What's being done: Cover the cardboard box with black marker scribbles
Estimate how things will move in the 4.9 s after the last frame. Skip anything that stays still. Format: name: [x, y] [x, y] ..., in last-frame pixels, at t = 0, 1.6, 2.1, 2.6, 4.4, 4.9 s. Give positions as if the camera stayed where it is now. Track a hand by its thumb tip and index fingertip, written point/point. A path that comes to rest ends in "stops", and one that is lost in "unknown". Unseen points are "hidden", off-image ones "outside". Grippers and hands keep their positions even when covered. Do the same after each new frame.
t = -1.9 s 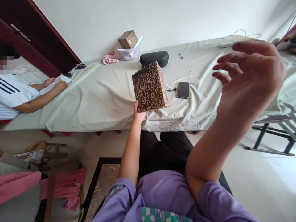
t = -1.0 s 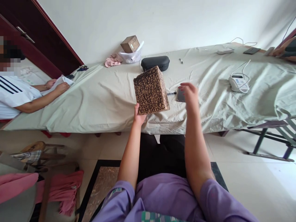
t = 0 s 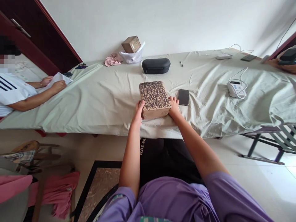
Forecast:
scribbled cardboard box: [155, 100] [153, 86] [167, 81] [172, 79] [172, 84] [163, 85]
left hand: [143, 101]/[142, 99] [142, 90]/[144, 88] [147, 86]/[149, 80] [161, 104]/[141, 73] [157, 107]/[151, 84] [144, 96]/[146, 88]
right hand: [165, 102]/[164, 102] [168, 92]/[164, 79] [180, 90]/[179, 81] [172, 100]/[175, 88] [170, 110]/[171, 102] unknown

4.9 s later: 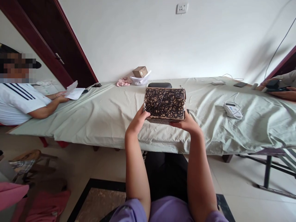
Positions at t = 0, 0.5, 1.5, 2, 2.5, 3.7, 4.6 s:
scribbled cardboard box: [165, 105] [166, 109] [164, 113] [162, 112] [167, 113] stops
black marker: hidden hidden hidden hidden [180, 110] [182, 126] [186, 120]
left hand: [150, 112]/[152, 106] [157, 103]/[151, 97] [162, 111]/[150, 100] [159, 110]/[149, 100] [166, 111]/[155, 99] stops

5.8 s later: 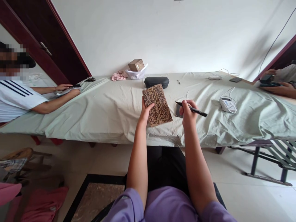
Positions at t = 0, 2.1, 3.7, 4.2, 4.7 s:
scribbled cardboard box: [157, 105] [141, 109] hidden hidden hidden
black marker: [191, 109] [166, 110] [166, 118] [163, 117] [162, 115]
left hand: [151, 103]/[142, 95] [134, 107]/[131, 107] unknown
right hand: [183, 101]/[183, 104] [165, 114]/[161, 113] [167, 124]/[164, 123] [166, 123]/[162, 119] [161, 116]/[163, 112]

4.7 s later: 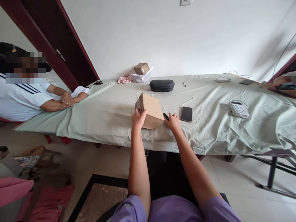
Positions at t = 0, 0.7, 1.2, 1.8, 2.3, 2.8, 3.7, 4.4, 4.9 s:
scribbled cardboard box: hidden [150, 111] [150, 111] [152, 110] [152, 110] [152, 110] [155, 109] stops
black marker: [167, 118] [169, 111] [176, 112] [177, 114] [177, 120] [186, 122] [176, 115] [171, 119] hidden
right hand: [166, 119]/[169, 115] [169, 112]/[168, 112] [176, 114]/[176, 113] [175, 114]/[177, 112] [180, 108]/[177, 115] [192, 111]/[187, 117] [177, 120]/[179, 113] [179, 121]/[179, 114] unknown

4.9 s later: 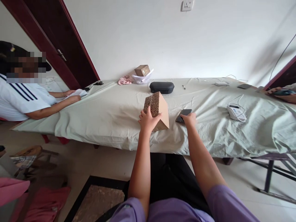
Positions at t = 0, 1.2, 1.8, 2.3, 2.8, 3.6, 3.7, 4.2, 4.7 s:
scribbled cardboard box: [156, 111] [165, 104] [163, 107] [161, 109] [171, 110] [175, 101] [175, 99] [170, 102] [173, 103]
black smartphone: hidden [180, 120] [184, 117] [188, 125] stops
left hand: [161, 113]/[149, 107] [167, 116]/[163, 111] [170, 115]/[163, 108] [171, 115]/[157, 106] [157, 105]/[157, 106] [157, 110]/[157, 99] [163, 113]/[156, 97] [149, 111]/[157, 105] [160, 113]/[153, 94]

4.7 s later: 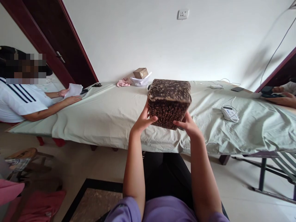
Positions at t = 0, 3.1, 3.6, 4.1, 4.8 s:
scribbled cardboard box: [169, 104] [164, 108] [138, 108] [137, 113] [151, 109]
black marker: hidden hidden [162, 120] [162, 113] [167, 115]
left hand: [157, 113]/[151, 95] [153, 114]/[145, 106] [133, 110]/[123, 109] [133, 113]/[124, 114] [146, 108]/[140, 109]
right hand: [174, 121]/[175, 108] [175, 122]/[179, 100] [161, 122]/[164, 118] [163, 116]/[161, 112] [167, 111]/[165, 114]

